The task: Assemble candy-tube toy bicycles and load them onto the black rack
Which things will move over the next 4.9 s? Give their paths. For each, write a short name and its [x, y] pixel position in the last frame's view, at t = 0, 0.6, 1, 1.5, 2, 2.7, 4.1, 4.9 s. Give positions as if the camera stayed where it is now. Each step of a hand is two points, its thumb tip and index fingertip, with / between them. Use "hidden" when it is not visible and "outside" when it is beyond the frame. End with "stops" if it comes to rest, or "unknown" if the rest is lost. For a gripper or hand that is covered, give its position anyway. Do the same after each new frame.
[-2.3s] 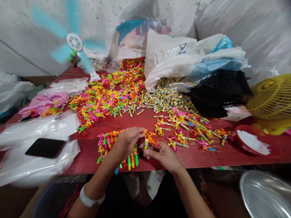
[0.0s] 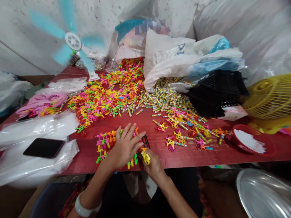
yellow toy bicycle: [145, 156] [143, 154] [139, 155] [135, 160] [135, 160] [135, 160] [135, 160] hidden
yellow and red toy bicycle: [161, 126] [161, 126] [161, 126] [157, 122] [149, 134] [149, 130] hidden hidden
left hand: [139, 143]/[143, 135] [142, 146]/[139, 144] [142, 147]/[139, 145] [138, 145]/[137, 143] [135, 148]/[134, 146] [135, 138]/[138, 128] [137, 135]/[139, 127] [138, 143]/[143, 135]
right hand: [142, 156]/[138, 154] [143, 156]/[137, 151] [143, 158]/[136, 152] [155, 126]/[152, 125] [152, 140]/[152, 139] [144, 137]/[143, 134] [183, 134]/[181, 133] [140, 152]/[141, 150]

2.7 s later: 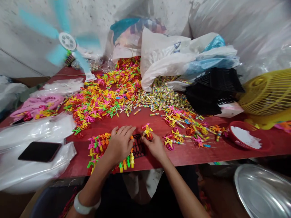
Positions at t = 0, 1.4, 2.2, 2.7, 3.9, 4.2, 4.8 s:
yellow and magenta toy bicycle: hidden hidden [147, 148] [140, 159] [136, 165] stops
pink and yellow toy bicycle: [170, 142] [170, 142] [170, 142] [170, 142] [151, 135] [144, 133] [142, 134]
left hand: [133, 138]/[136, 129] [135, 136]/[137, 127] [136, 144]/[141, 135] [141, 148]/[138, 144] [138, 134]/[139, 126] [137, 131]/[140, 127] [143, 132]/[140, 127]
right hand: [143, 137]/[142, 134] [182, 133]/[180, 132] [138, 153]/[140, 151] [140, 154]/[135, 154] [148, 139]/[149, 136] [138, 136]/[138, 138] [140, 137]/[137, 135]

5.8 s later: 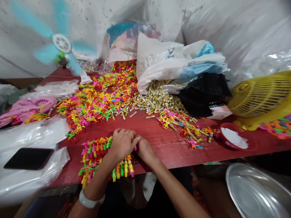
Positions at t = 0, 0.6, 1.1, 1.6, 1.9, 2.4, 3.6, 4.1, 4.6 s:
orange and yellow toy bicycle: [164, 122] [161, 126] [144, 153] [136, 166] [136, 167] [135, 170] hidden hidden hidden
left hand: [139, 137]/[136, 138] [139, 137]/[136, 132] [137, 140]/[141, 141] [137, 153]/[139, 147] [139, 157]/[139, 152] [138, 157]/[140, 153] [145, 139]/[142, 133] [137, 133]/[136, 135] [140, 141]/[138, 130]
right hand: [135, 143]/[130, 143] [161, 132]/[162, 133] [142, 156]/[141, 156] [139, 167]/[131, 161] [135, 164]/[128, 160] [157, 127]/[160, 130] [138, 145]/[132, 142] unknown

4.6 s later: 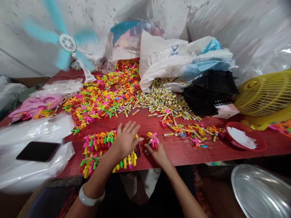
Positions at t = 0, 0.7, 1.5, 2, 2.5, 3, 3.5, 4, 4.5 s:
pink toy bicycle: [153, 140] [140, 159] [136, 158] [136, 158] hidden hidden hidden hidden hidden
orange and pink toy bicycle: [166, 122] [166, 122] [166, 124] [152, 130] [151, 142] [146, 152] [147, 152] [144, 154] [138, 157]
left hand: [142, 138]/[140, 127] [137, 139]/[140, 131] [136, 142]/[141, 140] [144, 136]/[144, 129] [142, 138]/[144, 137] [137, 144]/[144, 141] [140, 143]/[145, 143] [143, 145]/[144, 137] [143, 144]/[145, 139]
right hand: [145, 144]/[147, 141] [140, 157]/[135, 160] [165, 131]/[162, 129] [153, 136]/[155, 135] [144, 147]/[147, 144] [138, 154]/[140, 152] [142, 154]/[142, 153] [144, 156]/[138, 153] [142, 156]/[134, 150]

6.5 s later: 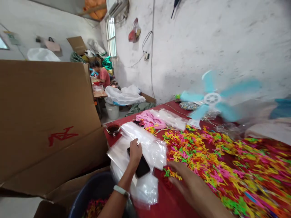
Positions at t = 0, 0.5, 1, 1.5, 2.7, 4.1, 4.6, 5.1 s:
black smartphone: [141, 165] [141, 165] [141, 165] [141, 165] [141, 165] [155, 151] [157, 148] [157, 148]
bundle of narrow plastic bags: [140, 134] [139, 131] [150, 122] [159, 125] [161, 123] stops
stack of wide plastic bags: [135, 173] [136, 166] [136, 167] [135, 166] [136, 166] [136, 160] stops
single clear plastic bag: hidden hidden hidden hidden [159, 135] [258, 197] outside outside
left hand: [139, 143]/[140, 139] [116, 147]/[117, 144] [115, 155]/[109, 152] [112, 154]/[111, 151] [144, 168]/[138, 156] [173, 172]/[164, 161] [192, 209]/[184, 204] outside
right hand: [169, 175]/[165, 165] [145, 141]/[143, 133] [156, 128]/[156, 128] [153, 135]/[151, 130] [171, 116]/[169, 117] outside unknown

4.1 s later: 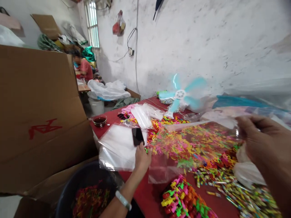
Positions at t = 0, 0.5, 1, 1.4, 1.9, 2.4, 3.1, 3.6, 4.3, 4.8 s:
black rack of toy bicycles: [186, 201] [186, 201] [186, 201] [186, 201] [186, 201] [186, 201] [186, 201] outside outside outside
single clear plastic bag: [193, 148] [210, 168] [214, 206] [218, 214] [245, 217] [254, 205] [218, 172] [200, 206] [221, 195] [214, 151]
left hand: [151, 149]/[145, 143] [162, 169]/[158, 168] [175, 181]/[174, 186] [199, 190]/[193, 207] [214, 186]/[210, 191] [235, 203]/[220, 202] [182, 150]/[183, 148] [167, 185]/[168, 181] [202, 162]/[201, 162] [193, 145]/[193, 145]

